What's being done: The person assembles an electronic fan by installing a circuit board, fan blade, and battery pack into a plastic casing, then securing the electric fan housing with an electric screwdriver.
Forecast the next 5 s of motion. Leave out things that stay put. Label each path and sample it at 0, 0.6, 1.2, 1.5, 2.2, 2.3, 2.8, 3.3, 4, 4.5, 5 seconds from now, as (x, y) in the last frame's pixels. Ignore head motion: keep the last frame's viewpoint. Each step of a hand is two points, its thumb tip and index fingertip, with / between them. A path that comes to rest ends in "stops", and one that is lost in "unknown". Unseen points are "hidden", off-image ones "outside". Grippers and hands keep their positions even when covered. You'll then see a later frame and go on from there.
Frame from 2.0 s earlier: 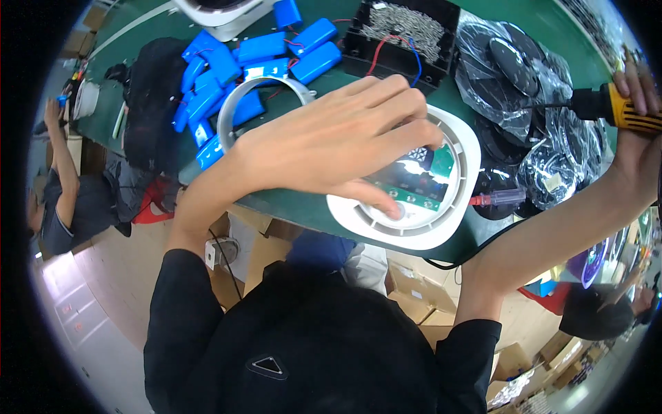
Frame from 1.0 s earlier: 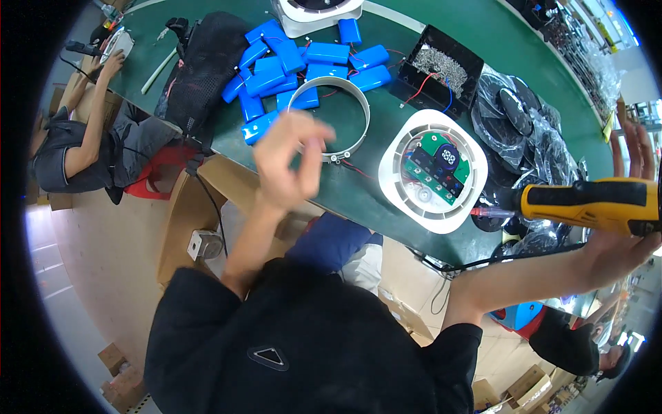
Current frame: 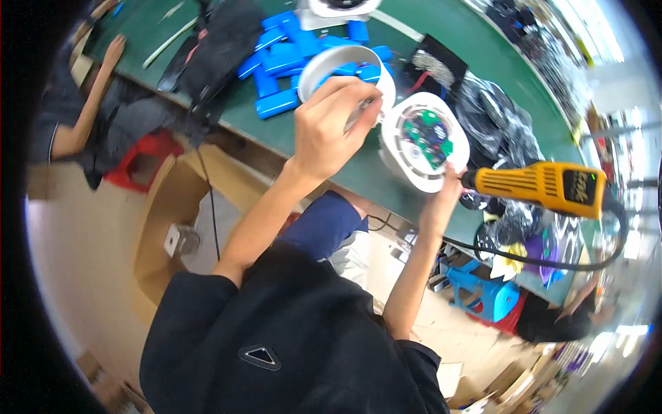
white fan casing with green circuit board: (424, 142) (397, 159) (389, 128) (403, 134) (369, 121) (356, 128) (219, 198) (340, 258) (535, 296) (547, 267) (547, 270)
white plastic ring: (346, 85) (456, 128) (438, 98) (438, 98) (396, 74) (384, 73) (195, 172) (357, 267) (549, 302) (557, 271) (559, 274)
left hand: (376, 104)/(375, 92) (413, 165)/(460, 156) (357, 108)/(395, 84) (352, 83)/(361, 81) (344, 76)/(355, 72) (327, 84)/(339, 70) (175, 166)/(197, 150) (311, 262)/(327, 228) (347, 275)/(366, 268) (342, 263)/(357, 260) (342, 252)/(353, 252)
right hand: (447, 165)/(448, 155) (418, 163)/(424, 156) (417, 146)/(431, 141) (423, 155)/(438, 143) (389, 142)/(410, 129) (375, 148)/(413, 129) (244, 222)/(288, 170) (360, 269)/(364, 246) (535, 310)/(532, 307) (545, 279)/(534, 283) (537, 272)/(546, 269)

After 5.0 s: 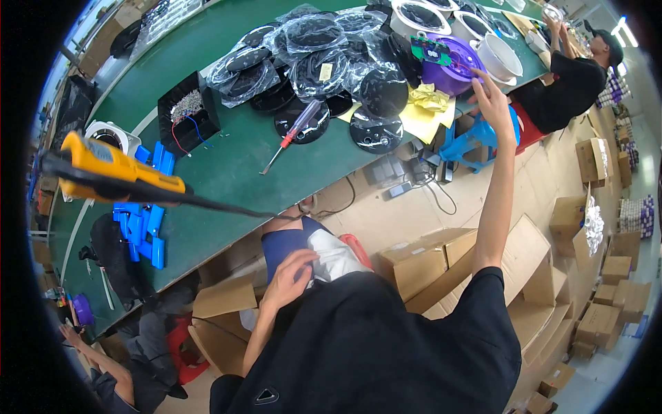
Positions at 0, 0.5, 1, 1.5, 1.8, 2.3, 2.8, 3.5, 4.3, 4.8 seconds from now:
yellow electric screwdriver: (119, 171) (119, 171) (119, 171) (119, 171) (119, 171) (119, 171) (119, 171) (119, 171) (306, 53) (284, 71)
purple fan housing with white blades: (452, 65) (462, 57) (530, 82) (385, 282) (375, 293) (301, 258) (222, 187) (197, 171) (201, 188) (207, 190)
green circuit board: (430, 51) (507, 60) (605, 96) hidden hidden hidden (186, 256) (173, 244) stops
left hand: (309, 268)/(316, 258) (313, 265)/(320, 258) (310, 278)/(320, 271) (327, 312)/(320, 243) (282, 300)/(298, 234) (284, 289)/(273, 267) (210, 239)/(198, 223) (171, 203)/(155, 189) (185, 216)/(189, 143) (208, 214)/(199, 143)
right hand: (479, 81)/(485, 68) (470, 69)/(475, 65) (551, 139)/(538, 104) (459, 238)/(441, 203) (397, 191)/(371, 172) (334, 236)/(302, 228) (270, 197)/(239, 206) (252, 206)/(267, 155) (227, 110)/(241, 108) (222, 113)/(224, 71)

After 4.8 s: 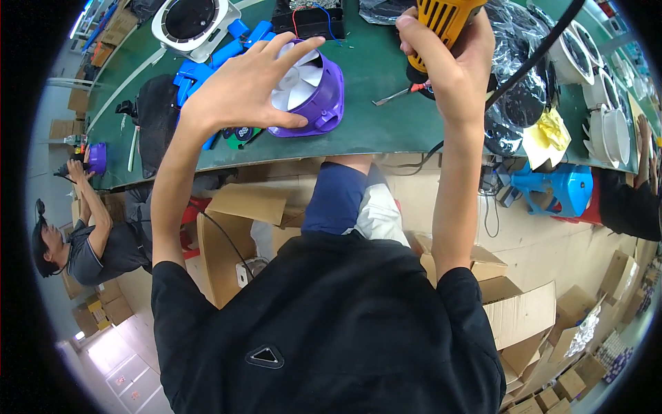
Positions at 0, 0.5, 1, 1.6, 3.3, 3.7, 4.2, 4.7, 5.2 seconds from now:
yellow electric screwdriver: (443, 21) (457, 39) (440, 31) (442, 35) (447, 48) (451, 8) (265, 6) stops
purple fan housing with white blades: (305, 91) (311, 101) (311, 97) (301, 74) (296, 68) (258, 89) (343, 256) (593, 163) (596, 129)
green circuit board: (241, 136) hidden hidden hidden hidden hidden (402, 278) hidden hidden
left hand: (292, 116)/(321, 40) (263, 141)/(311, 100) (268, 141)/(306, 138) (266, 137)/(275, 119) (298, 143)/(229, 50) (257, 147)/(191, 69) (308, 301)/(324, 225) (572, 187)/(629, 167) (583, 144)/(613, 120)
right hand: (405, 19)/outside (401, 54)/(402, 41) (380, 67)/(382, 58) (354, 96)/(362, 64) (377, 99)/(380, 48) (405, 81)/(423, 40) (406, 290)/(400, 209) (571, 184)/(581, 182) (590, 137)/(613, 162)

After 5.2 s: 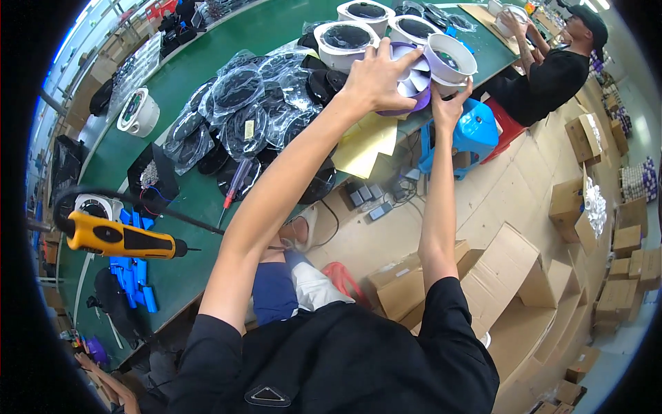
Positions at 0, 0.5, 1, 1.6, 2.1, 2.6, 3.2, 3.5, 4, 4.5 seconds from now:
purple fan housing with white blades: (403, 81) (406, 72) (400, 69) (393, 68) (387, 67) stops
white fan casing with black cover: (346, 43) (346, 43) (356, 41) (338, 50) (190, 286) (166, 271) (171, 263) (172, 263) (175, 263) (178, 260)
red-handled flat screwdriver: (232, 194) (232, 194) (232, 194) (232, 194) (230, 201) (208, 232) (181, 278) (190, 277) (186, 274) (191, 270)
left hand: (410, 102)/(421, 51) (416, 70)/(407, 45) (342, 35)/(339, 39) (341, 60)/(322, 55) (159, 311)/(154, 301) (148, 289)/(127, 278) (185, 286)/(175, 251) (185, 283)/(179, 257) (187, 280)/(178, 248) (190, 276)/(185, 251)
right hand: (429, 83)/(471, 77) (452, 80)/(490, 79) (406, 85)/(435, 68) (408, 84)/(431, 70) (251, 187)/(238, 180) (238, 321)/(229, 302) (216, 266)/(198, 258) (226, 268)/(202, 262) (226, 262)/(200, 256) (242, 268)/(200, 258)

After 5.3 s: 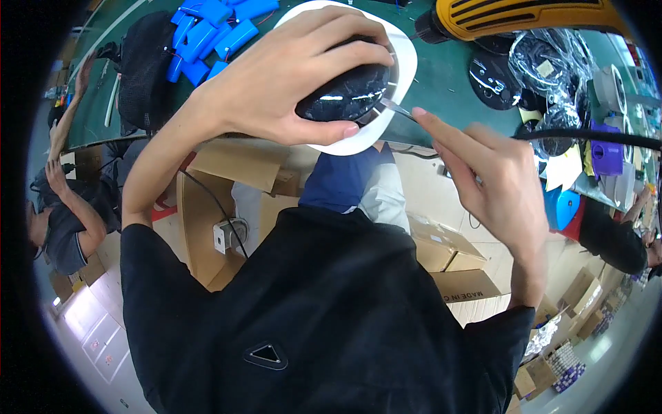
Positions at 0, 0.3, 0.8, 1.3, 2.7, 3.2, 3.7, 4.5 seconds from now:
white fan casing with black cover: (346, 79) (342, 80) (345, 80) (363, 84) (354, 80) stops
red-handled flat screwdriver: (422, 122) (429, 116) (424, 98) (466, 117) (457, 105) (461, 132) (464, 137) (461, 139)
left hand: (336, 121)/(388, 62) (347, 112)/(388, 61) (344, 114)/(384, 71) (343, 130)/(409, 87) (353, 114)/(395, 78) (351, 117)/(391, 83) (348, 114)/(379, 93) (349, 108)/(382, 90)
right hand: (449, 146)/(426, 108) (457, 138)/(425, 100) (433, 139)/(401, 94) (469, 139)/(443, 110) (460, 132)/(430, 95) (455, 154)/(416, 113) (449, 154)/(417, 109) (442, 162)/(416, 109)

